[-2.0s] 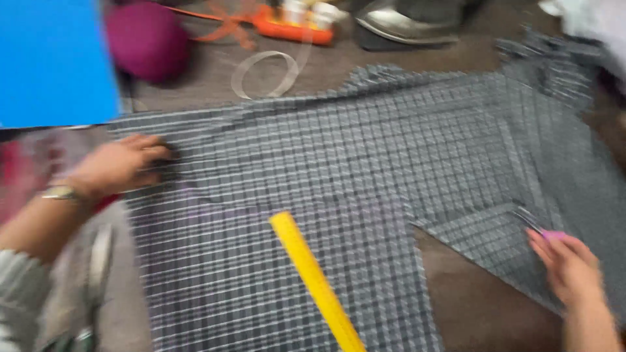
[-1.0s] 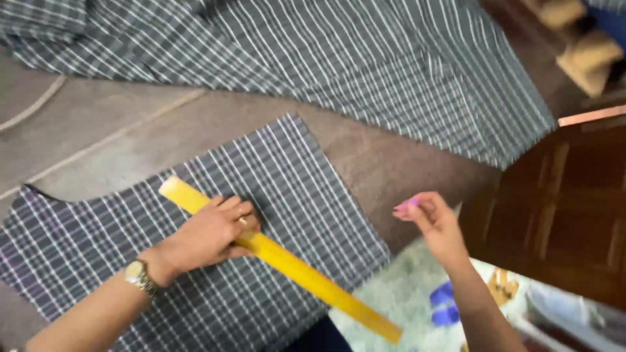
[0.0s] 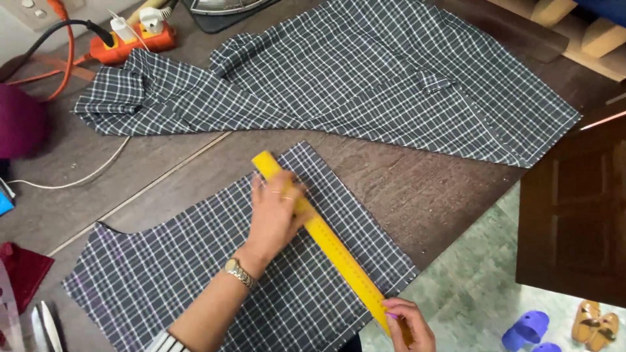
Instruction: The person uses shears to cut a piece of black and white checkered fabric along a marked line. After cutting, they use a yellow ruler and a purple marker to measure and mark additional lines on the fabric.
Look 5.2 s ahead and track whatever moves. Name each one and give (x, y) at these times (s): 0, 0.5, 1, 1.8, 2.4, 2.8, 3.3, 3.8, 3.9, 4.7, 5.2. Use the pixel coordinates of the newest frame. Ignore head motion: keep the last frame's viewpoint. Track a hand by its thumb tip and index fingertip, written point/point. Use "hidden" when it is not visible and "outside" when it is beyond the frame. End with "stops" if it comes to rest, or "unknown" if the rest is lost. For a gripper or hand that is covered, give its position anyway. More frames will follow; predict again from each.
yellow ruler: (331, 246) (330, 245) (331, 234) (331, 226) (332, 248) (333, 247) (331, 236) (338, 243) (339, 244) (325, 243) (324, 239)
purple tailor's chalk: (392, 316) (389, 311) (394, 308) (401, 303) (387, 221) (351, 174) (427, 251) (398, 255) (381, 267) (306, 166) (283, 158)
cut checkered fabric panel: (240, 269) (240, 269) (240, 269) (240, 269) (240, 269) (240, 269) (240, 269) (240, 269) (237, 272) (224, 279) (224, 277)
left hand: (313, 217)/(304, 194) (301, 206)/(282, 172) (314, 213)/(287, 168) (317, 212)/(287, 168) (307, 218)/(278, 172) (308, 216)/(283, 177) (318, 225)/(292, 180) (321, 229)/(293, 180) (320, 231)/(294, 177) (300, 233)/(290, 195) (303, 232)/(291, 195)
right hand: (390, 315)/(386, 313) (388, 313)/(384, 310) (391, 310)/(388, 304) (398, 306)/(396, 299) (386, 225)/(383, 220) (353, 176)/(354, 173) (428, 252)/(430, 252) (396, 258)/(398, 255) (381, 272)/(382, 268) (306, 171)/(306, 166) (286, 158)/(283, 152)

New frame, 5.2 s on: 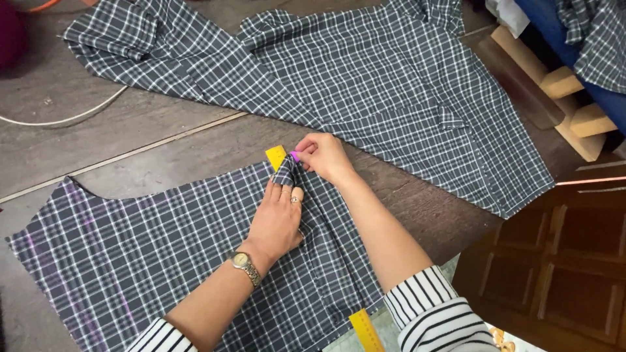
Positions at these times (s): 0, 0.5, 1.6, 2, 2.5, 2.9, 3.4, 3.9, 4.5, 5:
yellow ruler: (321, 250) (332, 262) (329, 258) (323, 255) (322, 258) (330, 264) (324, 255) (326, 259) (330, 271) (327, 262)
purple tailor's chalk: (294, 155) hidden (379, 268) (311, 156) (293, 159) (316, 204) (348, 268) (384, 341) (374, 338) (365, 345)
cut checkered fabric panel: (201, 266) (198, 273) (193, 265) (198, 267) (204, 272) (198, 277) (188, 273) (188, 273) (203, 276) (217, 280)
left hand: (298, 237)/(296, 197) (306, 248)/(302, 200) (302, 244)/(300, 201) (304, 250)/(302, 203) (306, 251)/(302, 207) (309, 253)/(304, 206) (306, 249)/(300, 203) (308, 246)/(299, 200) (331, 259)/(342, 189) (352, 280)/(363, 224)
right hand: (297, 157)/(295, 150) (309, 177)/(304, 173) (379, 269)/(379, 265) (315, 158)/(314, 153) (298, 161)/(293, 156) (317, 177)/(308, 174) (362, 274)/(354, 271) (386, 346)/(383, 340) (380, 346)/(373, 342) (372, 346)/(371, 347)

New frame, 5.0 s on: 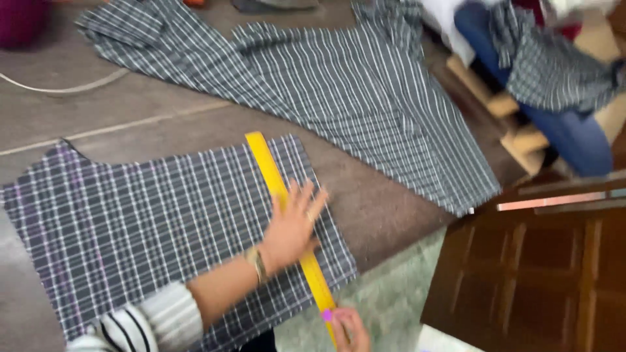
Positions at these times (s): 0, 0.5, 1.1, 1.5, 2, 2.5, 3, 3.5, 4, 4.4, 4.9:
yellow ruler: (297, 239) (286, 221) (170, 216) (175, 183) (188, 169) (194, 167) (198, 157) stops
purple tailor's chalk: (328, 315) (345, 295) (306, 132) (299, 116) stops
cut checkered fabric panel: (181, 240) (181, 240) (181, 240) (181, 240) (181, 240) (204, 233) (207, 227) (210, 224) (211, 221) (213, 217) (212, 215)
left hand: (316, 244)/(326, 190) (232, 230)/(232, 196) (260, 197)/(258, 175) (256, 169)/(253, 152) (274, 146)/(269, 136) (282, 140)/(278, 137) (283, 135)/(280, 133) (283, 141)/(290, 128) (283, 140)/(289, 131) (284, 139)/(289, 127) (285, 142)/(290, 132)
right hand: (333, 316)/(333, 317) (349, 293)/(350, 296) (311, 131)/(310, 122) (302, 116)/(299, 113) stops

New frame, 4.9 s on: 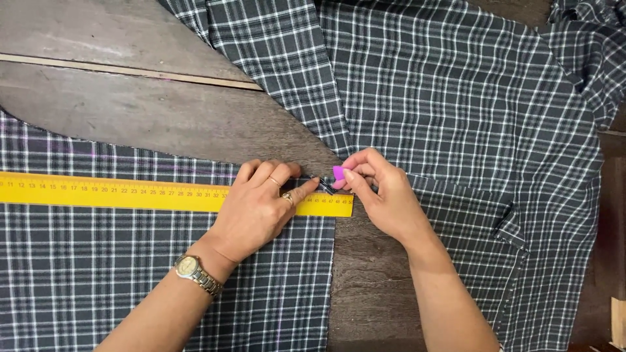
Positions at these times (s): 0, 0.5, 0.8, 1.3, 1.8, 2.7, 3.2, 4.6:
yellow ruler: (140, 195) (140, 195) (140, 197) (141, 197) (140, 198) (129, 196) (107, 204) (96, 201)
purple tailor's chalk: (338, 173) (337, 173) (337, 174) (339, 173) (340, 171) (320, 174) (305, 176) (310, 176)
cut checkered fabric panel: (147, 260) (147, 261) (146, 262) (147, 262) (147, 263) (133, 269) stops
left hand: (298, 198)/(314, 185) (313, 186)/(305, 184) (310, 192)/(307, 192) (310, 194)/(316, 190) (311, 192)/(315, 189) (245, 209)/(238, 181) (242, 201)/(231, 206) (229, 217)/(245, 186)
right hand: (345, 171)/(341, 168) (342, 173)/(339, 168) (343, 175)/(340, 169) (344, 174)/(340, 168) (345, 172)/(342, 166) (322, 172)/(321, 175) (306, 176)/(309, 176) (310, 181)/(306, 177)

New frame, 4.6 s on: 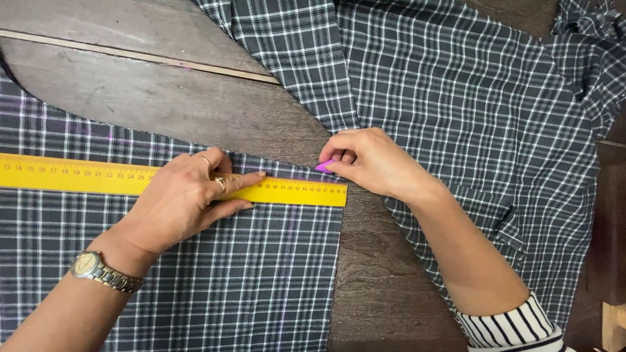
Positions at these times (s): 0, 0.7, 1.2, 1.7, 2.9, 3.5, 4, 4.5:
yellow ruler: (119, 179) (112, 176) (108, 176) (112, 176) (108, 177) (77, 234) (123, 212) (130, 174)
purple tailor's chalk: (324, 166) (302, 167) (342, 168) (292, 162) (338, 189) (314, 203) (357, 206) (350, 213)
left hand: (243, 203)/(260, 173) (243, 200)/(260, 173) (242, 201)/(259, 171) (243, 200)/(258, 171) (245, 203)/(254, 177) (233, 236)/(242, 200) outside outside
right hand: (324, 171)/(319, 167) (304, 169)/(300, 174) (345, 166)/(342, 169) (291, 169)/(288, 174) (337, 192)/(338, 179) (311, 209)/(323, 197) (358, 218)/(364, 210) (349, 221)/(355, 217)

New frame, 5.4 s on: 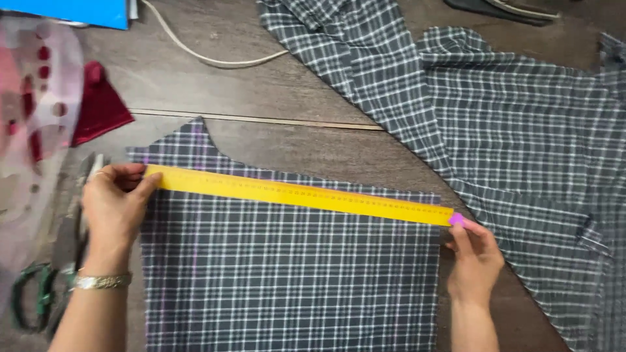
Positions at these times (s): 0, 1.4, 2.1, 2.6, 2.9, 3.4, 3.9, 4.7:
purple tailor's chalk: (456, 219) (455, 220) (461, 209) (302, 160) (303, 165) stops
left hand: (157, 175)/(144, 171) (157, 171)/(143, 168) (180, 187)/(169, 172) (305, 229)/(306, 195) (300, 229)/(308, 197) stops
right hand: (457, 225)/(462, 224) (458, 226)/(462, 224) (462, 216)/(466, 214) (303, 160)/(305, 161) (304, 166)/(305, 166) stops

